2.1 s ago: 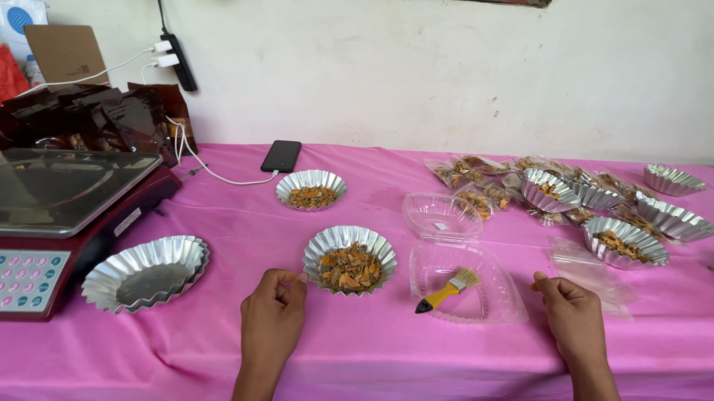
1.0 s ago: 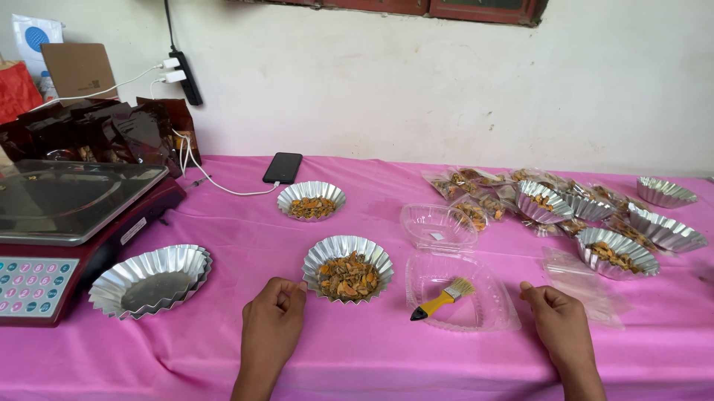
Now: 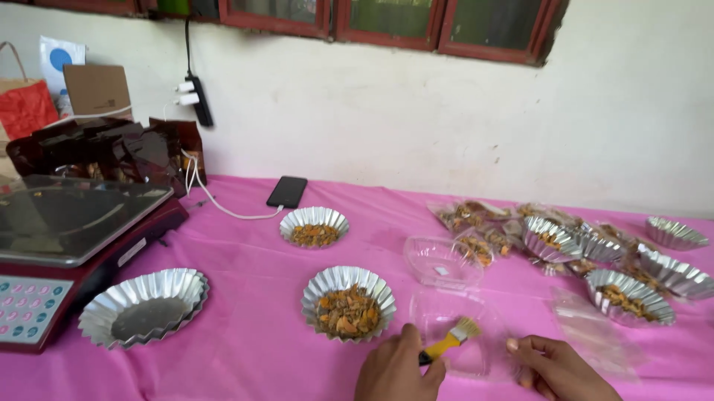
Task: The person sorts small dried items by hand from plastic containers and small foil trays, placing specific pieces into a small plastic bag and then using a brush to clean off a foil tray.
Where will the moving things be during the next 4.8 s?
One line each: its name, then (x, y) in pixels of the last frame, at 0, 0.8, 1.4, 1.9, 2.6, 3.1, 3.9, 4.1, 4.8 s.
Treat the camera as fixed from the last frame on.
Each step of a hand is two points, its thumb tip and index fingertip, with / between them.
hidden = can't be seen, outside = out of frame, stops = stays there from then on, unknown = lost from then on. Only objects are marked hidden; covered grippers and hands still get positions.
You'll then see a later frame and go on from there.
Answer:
yellow-handled brush: (448, 341) (305, 282) (276, 287) (268, 299) (293, 276) (298, 275) (299, 264) stops
left hand: (442, 360)/(415, 350) (272, 291)/(260, 286) (228, 300)/(231, 293) (218, 301)/(221, 298) (258, 258)/(261, 261) (263, 256)/(264, 259) (260, 254)/(263, 255) (261, 252)/(265, 254) (263, 250)/(270, 255)
right hand: (507, 342)/(521, 368) (527, 313)/(532, 320) (352, 319)/(336, 312) (344, 306)/(338, 310) (367, 292)/(365, 289) stops

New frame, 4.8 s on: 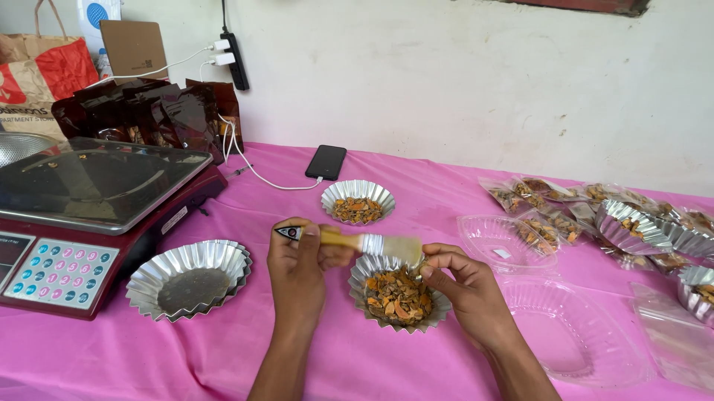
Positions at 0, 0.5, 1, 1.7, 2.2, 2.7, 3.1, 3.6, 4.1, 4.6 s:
yellow-handled brush: (348, 242) (356, 240) (346, 250) (336, 250) (335, 250) (348, 246) (357, 255) (340, 238) (358, 259) (356, 247)
thick dark brown dried piece: (418, 267) (420, 267) (482, 303) (576, 359) stops
curved orange dried piece: hidden hidden hidden hidden hidden hidden (425, 262) (416, 267) (421, 269) (465, 297)
left hand: (315, 226)/(322, 232) (322, 230)/(323, 230) (322, 232)/(324, 234) (301, 230)/(303, 230) (300, 231)/(303, 232) (309, 233)/(311, 231) (325, 236)/(326, 239) (305, 232)/(309, 233) (322, 235)/(329, 239) (329, 217)/(330, 222)
right hand: (424, 271)/(422, 270) (428, 269)/(429, 271) (489, 286)/(484, 284) (401, 308)/(411, 308) (406, 308)/(410, 314) (423, 264)/(412, 269) (429, 265)/(417, 263) (424, 269)/(419, 264) (429, 272)/(425, 269) (489, 298)/(485, 299)

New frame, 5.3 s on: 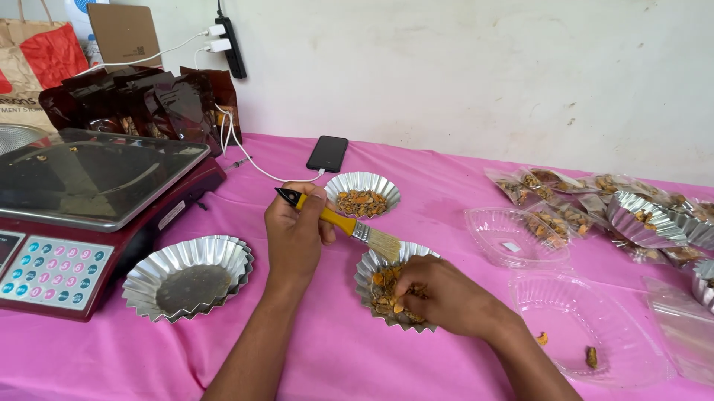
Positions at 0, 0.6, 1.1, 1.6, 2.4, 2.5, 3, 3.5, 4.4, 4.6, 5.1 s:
yellow-handled brush: (339, 221) (360, 219) (372, 237) (365, 227) (351, 223) (352, 219) (369, 218) (366, 217) (351, 228) stops
small brown oval dried piece: hidden (422, 260) (428, 246) (571, 363) stops
orange oblong dried slice: hidden hidden hidden hidden hidden hidden (430, 249) (434, 240) (578, 349) stops
left hand: (319, 191)/(323, 201) (335, 194)/(341, 204) (352, 203)/(356, 212) (353, 200)/(352, 210) (336, 197)/(335, 207) (335, 196)/(334, 204) (351, 200)/(355, 208) (342, 196)/(350, 206) (336, 205)/(337, 212) (336, 205)/(336, 212) (331, 200)/(333, 208)
right hand: (410, 299)/(399, 302) (429, 256)/(424, 256) (434, 246)/(428, 246) (517, 312)/(515, 298) (403, 292)/(409, 302) (417, 274)/(408, 284) (439, 247)/(429, 251) (439, 241)/(431, 244) (408, 298)/(391, 294) (392, 307)/(388, 313) (418, 262)/(417, 259)

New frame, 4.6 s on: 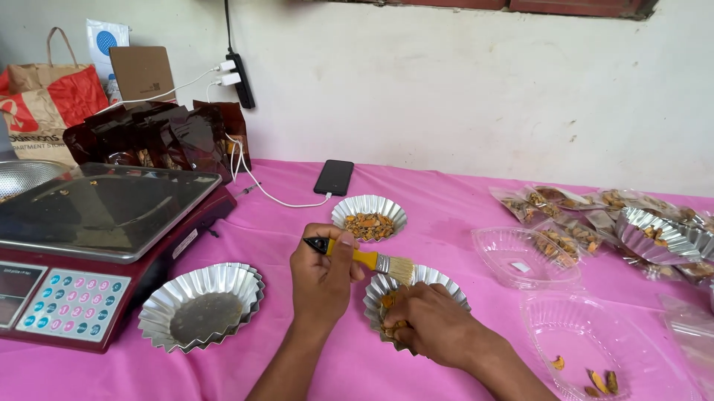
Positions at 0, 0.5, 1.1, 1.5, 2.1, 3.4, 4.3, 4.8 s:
dark curved dried piece: hidden (430, 278) (435, 280) (428, 282) (440, 270) (603, 358) stops
right hand: (404, 334)/(400, 341) (429, 287)/(427, 284) (433, 282)/(431, 278) (434, 281)/(431, 278) (440, 275)/(435, 272) (417, 320)/(415, 324) (430, 271)/(427, 274) (426, 266)/(423, 262)

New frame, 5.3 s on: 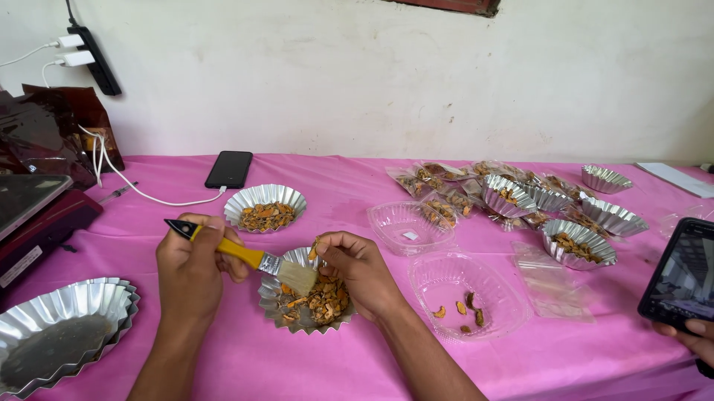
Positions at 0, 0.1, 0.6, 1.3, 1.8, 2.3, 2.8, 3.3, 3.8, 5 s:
yellow-handled brush: (243, 254) (236, 239) (242, 247) (240, 248) (230, 245) (223, 240) (237, 257) (235, 250) stops
left hand: (210, 220)/(219, 227) (206, 220)/(215, 225) (213, 222)/(226, 231) (217, 220)/(228, 233) (202, 222)/(213, 231) (182, 220)/(188, 229) (210, 228)/(216, 240) (206, 225)/(211, 234) (207, 221)/(216, 233) (206, 218)/(221, 233)
right hand: (314, 248)/(312, 248) (313, 247)/(311, 249) (320, 252)/(317, 254) (302, 262)/(306, 263) (302, 261)/(299, 248) (304, 261)/(302, 251) (314, 254)/(311, 244) (311, 252)/(314, 243) (312, 252)/(308, 248) (323, 247)/(323, 236)

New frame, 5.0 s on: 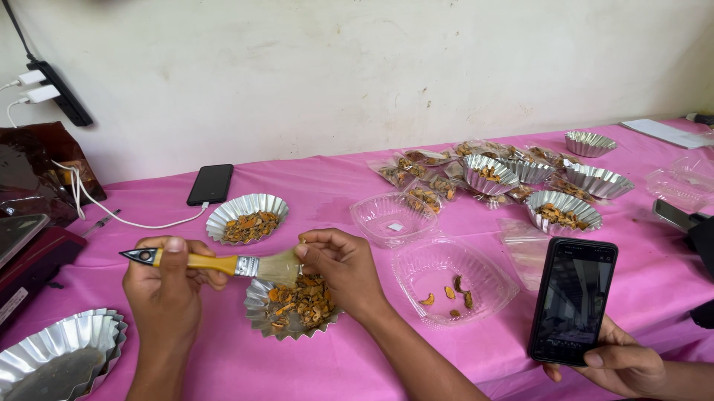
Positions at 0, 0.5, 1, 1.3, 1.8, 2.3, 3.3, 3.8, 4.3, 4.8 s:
yellow-handled brush: (213, 263) (217, 263) (210, 262) (209, 262) (208, 262) (209, 262) (214, 260) (195, 251) (199, 252) (220, 258)
orange-brown dried strip: (301, 244) (377, 274) (448, 302) stops
left hand: (175, 238)/(195, 250) (185, 238)/(195, 250) (178, 237)/(189, 249) (178, 238)/(187, 249) (177, 238)/(186, 248) (178, 238)/(188, 248) (183, 238)/(193, 247) (154, 233)/(176, 244) (164, 232)/(185, 243) (193, 234)/(202, 243)
right hand: (301, 251)/(301, 239) (375, 283)/(379, 252) (324, 290)/(317, 289) (325, 291)/(322, 292) (313, 275)/(302, 275) (309, 274)/(302, 284) (303, 257)/(297, 253) (300, 259)/(286, 257) (297, 264)/(282, 258) (410, 273)/(408, 263)

